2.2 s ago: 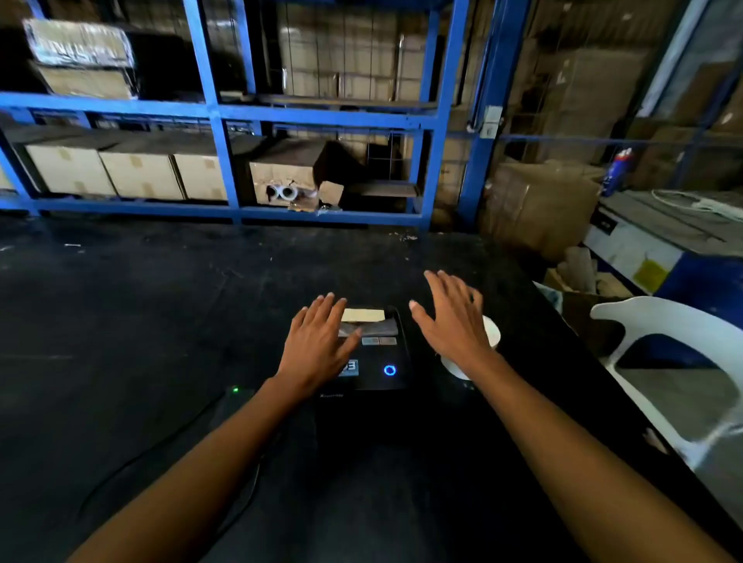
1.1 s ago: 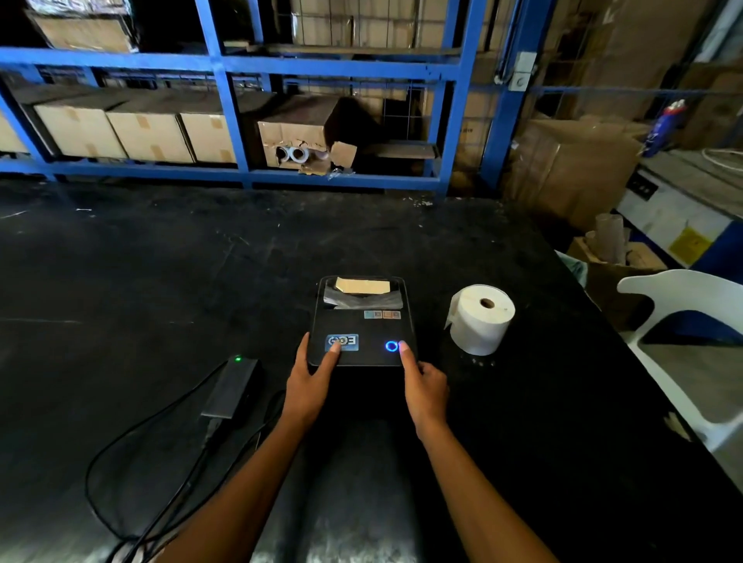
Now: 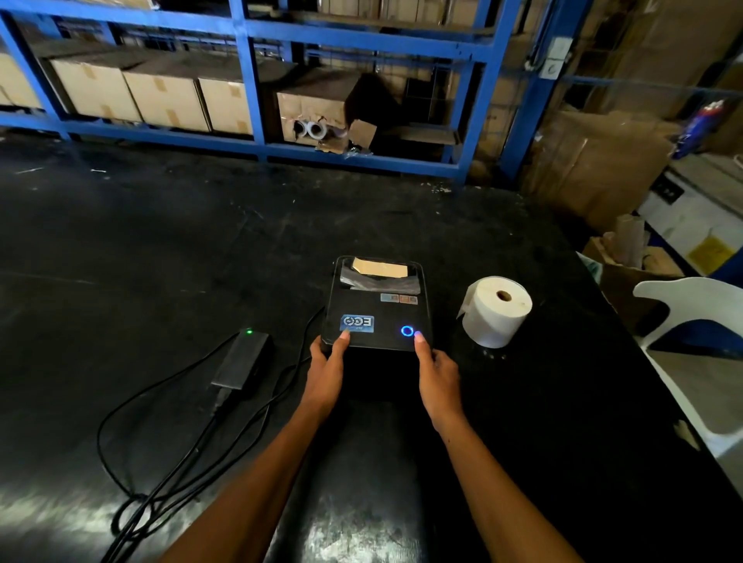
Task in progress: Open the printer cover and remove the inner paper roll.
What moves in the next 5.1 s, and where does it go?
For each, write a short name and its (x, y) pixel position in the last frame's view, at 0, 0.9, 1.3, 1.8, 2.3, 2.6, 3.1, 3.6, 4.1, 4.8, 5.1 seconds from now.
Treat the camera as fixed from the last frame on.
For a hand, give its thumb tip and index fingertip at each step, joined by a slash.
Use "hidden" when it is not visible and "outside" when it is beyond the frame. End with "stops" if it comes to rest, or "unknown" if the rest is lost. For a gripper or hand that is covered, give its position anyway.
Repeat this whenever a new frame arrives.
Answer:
black label printer cover: (377, 304) (373, 304) (372, 303) (373, 304) (374, 306) (374, 301) (378, 261) (376, 222) (378, 222) stops
black roll holder spindle: hidden hidden hidden hidden hidden hidden hidden (376, 300) (376, 300) (406, 300) (408, 300)
left hand: (346, 332)/(333, 330) (359, 351)/(330, 333) (362, 371)/(327, 335) (362, 373)/(324, 324) (361, 378)/(327, 337) (362, 376)/(333, 340) (360, 375)/(333, 340) (359, 377)/(330, 342) (359, 377)/(331, 341) (351, 305)/(345, 281) (353, 310)/(348, 287)
right hand: (420, 335)/(413, 348) (386, 371)/(400, 299) (385, 376)/(380, 304) (385, 373)/(381, 305) (386, 375)/(383, 310) (392, 369)/(393, 311) (400, 283)/(408, 234) (397, 217)/(412, 188) (399, 203)/(415, 184) (393, 312)/(409, 286) (397, 309)/(406, 291)

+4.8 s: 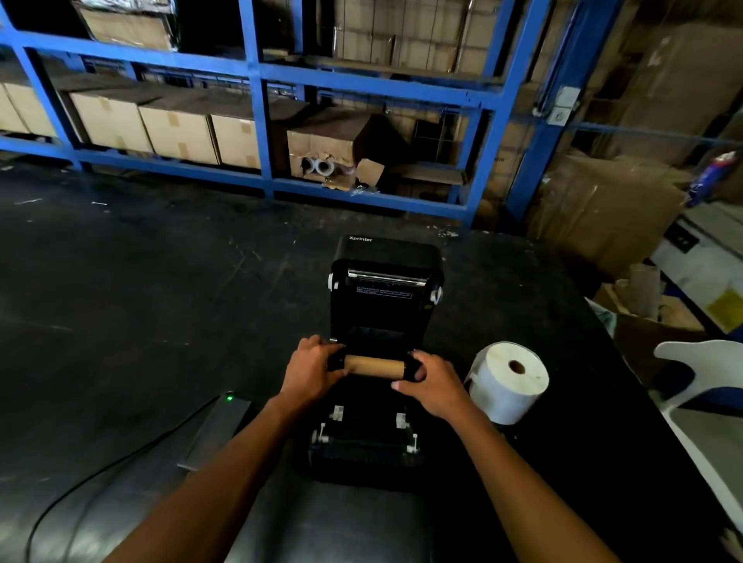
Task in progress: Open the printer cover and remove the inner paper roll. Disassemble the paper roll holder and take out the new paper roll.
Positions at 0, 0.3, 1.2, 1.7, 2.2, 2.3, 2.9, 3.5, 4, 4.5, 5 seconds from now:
brown cardboard core: (375, 367) (375, 367) (432, 359) (543, 417) (617, 467) (636, 479) (625, 505) (608, 468) (586, 440) (554, 450) (551, 466)
black roll holder spindle: (407, 369) (409, 368) (477, 371) (598, 436) (630, 472) (647, 483) (641, 511) (661, 486) (635, 463) (671, 471) (583, 511)
black roll holder end plate: (341, 363) (340, 362) (393, 339) (479, 386) (514, 419) (523, 448) (494, 497) (497, 505) (500, 511) stops
left hand: (346, 371)/(340, 343) (348, 376)/(344, 348) (398, 351)/(405, 341) (492, 387)/(487, 377) (529, 439)/(510, 430) (533, 467)/(514, 455) (505, 492)/(490, 469) (564, 449)/(553, 434) (543, 417)/(530, 403) (513, 436)/(512, 424) (517, 464)/(513, 449)
right hand: (391, 383)/(411, 351) (397, 379)/(407, 355) (463, 367)/(461, 359) (580, 432)/(569, 423) (661, 485)/(644, 475) (681, 499)/(663, 489) (665, 517)/(647, 509) (639, 468)/(622, 468) (633, 450)/(610, 457) (711, 479)/(691, 486) (617, 499)/(611, 511)

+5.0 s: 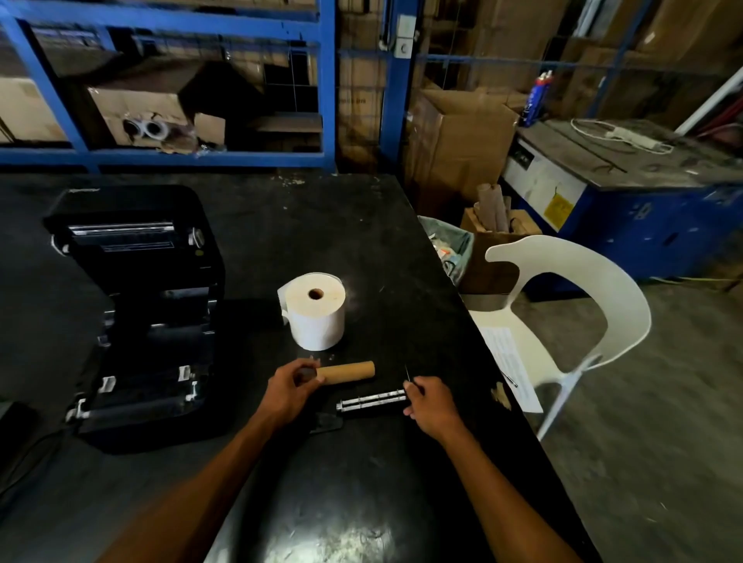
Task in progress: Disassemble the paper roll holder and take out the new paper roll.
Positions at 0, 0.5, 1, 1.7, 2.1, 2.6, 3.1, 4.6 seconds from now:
white paper roll: (313, 310) (313, 310) (313, 310) (314, 310) (315, 310) (316, 311) (318, 311) (344, 314)
left hand: (323, 380)/(321, 368) (324, 381)/(324, 369) (320, 386)/(322, 371) (269, 299)/(265, 294) (283, 288)/(297, 303) (277, 293)/(297, 300) (263, 297)/(291, 305) (320, 283)/(299, 295)
right hand: (406, 384)/(405, 395) (404, 385)/(407, 396) (408, 384)/(411, 387) (290, 307)/(316, 283) (289, 311)/(326, 281) (284, 283)/(318, 296) (284, 296)/(318, 293) (366, 283)/(355, 303)

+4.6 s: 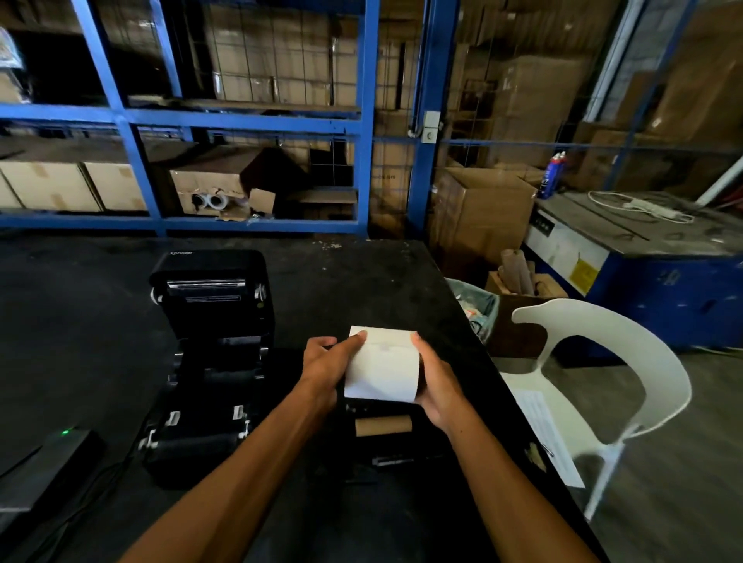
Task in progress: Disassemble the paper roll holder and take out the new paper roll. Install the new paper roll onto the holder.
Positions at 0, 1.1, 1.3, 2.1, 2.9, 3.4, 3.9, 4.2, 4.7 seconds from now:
white paper roll: (382, 364) (361, 367) (370, 372) (424, 422) (380, 403) (358, 374) (363, 374) (364, 367) (349, 373)
small white tape piece: hidden (378, 368) (391, 376) outside stops
left hand: (364, 334)/(343, 345) (359, 329)/(323, 333) (369, 338)/(334, 339) (431, 401)/(394, 386) (373, 379)/(336, 375) (341, 355)/(309, 344) (354, 359)/(355, 372) (355, 359)/(351, 373) (336, 372)/(339, 379)
right hand: (404, 336)/(393, 354) (384, 360)/(389, 362) (404, 366)/(404, 371) outside (414, 392)/(409, 412) (379, 371)/(388, 362) (383, 367)/(399, 357) (386, 368)/(394, 353) (430, 440)/(453, 434)

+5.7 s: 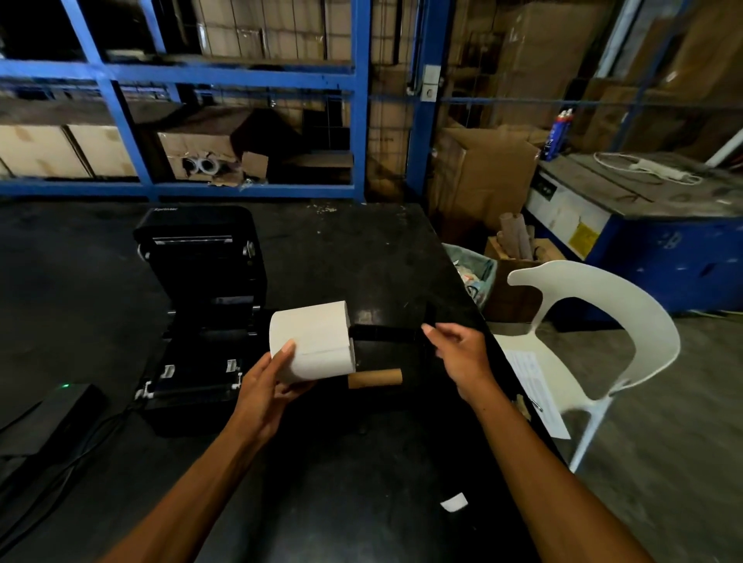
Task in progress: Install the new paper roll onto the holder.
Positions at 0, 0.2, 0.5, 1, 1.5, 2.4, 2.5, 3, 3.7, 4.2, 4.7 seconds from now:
black roll holder spindle: (389, 333) (387, 332) (387, 336) (385, 334) (384, 339) (369, 336) (370, 336) (318, 337) (331, 335) (355, 330) (371, 340)
white paper roll: (312, 341) (311, 339) (309, 339) (311, 341) (337, 341) (324, 341) (326, 339) (321, 338) (338, 332) (393, 342) (408, 352)
left hand: (293, 347)/(299, 341) (287, 343)/(293, 337) (283, 346)/(290, 337) (288, 349)/(282, 340) (320, 346)/(320, 329) (303, 346)/(304, 329) (305, 346)/(303, 328) (305, 345)/(298, 328) (324, 343)/(308, 319) (326, 396)/(329, 380) (347, 430)/(341, 398)
right hand: (424, 327)/(428, 324) (425, 325)/(429, 321) (427, 322)/(433, 320) (419, 313)/(425, 307) (383, 334)/(384, 327) (372, 342)/(377, 323) (372, 341)/(374, 323) (356, 319)/(353, 323) (352, 311)/(370, 315) (417, 332)/(421, 333) (434, 343)/(440, 344)

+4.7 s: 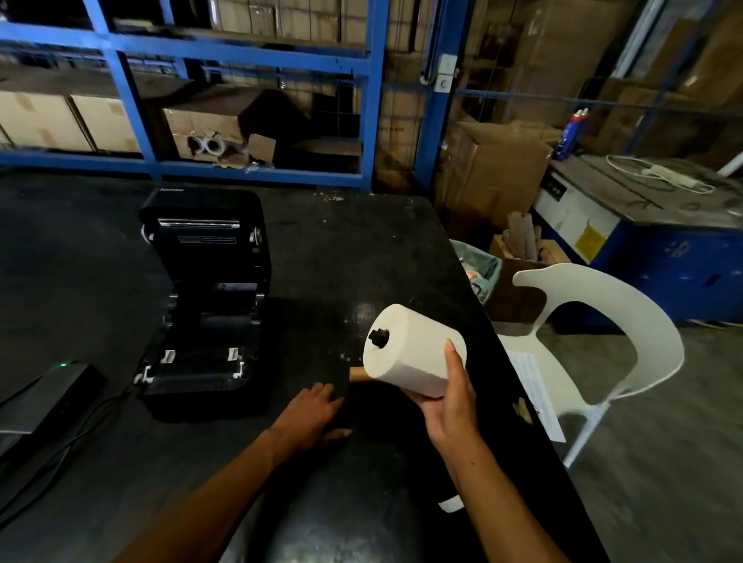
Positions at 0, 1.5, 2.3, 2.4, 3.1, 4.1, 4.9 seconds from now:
black roll holder spindle: (380, 338) (353, 353) (337, 350) (336, 351) (331, 342) hidden hidden
black roll holder end plate: (337, 420) (304, 355) (329, 354) (330, 352) (331, 342) (270, 320) hidden
white paper roll: (414, 351) (395, 362) (382, 358) (382, 357) (376, 351) (317, 330) (192, 290)
left hand: (347, 425)/(342, 393) (307, 363)/(304, 369) (334, 375)/(329, 337) (336, 374)/(331, 332) (331, 360)/(325, 327) (267, 343)/(273, 314) (168, 299)/(164, 277)
right hand: (443, 344)/(447, 344) (419, 349)/(425, 350) (402, 343)/(411, 345) (402, 341)/(411, 344) (397, 335)/(403, 337) (334, 310)/(345, 310) (201, 278)/(235, 261)

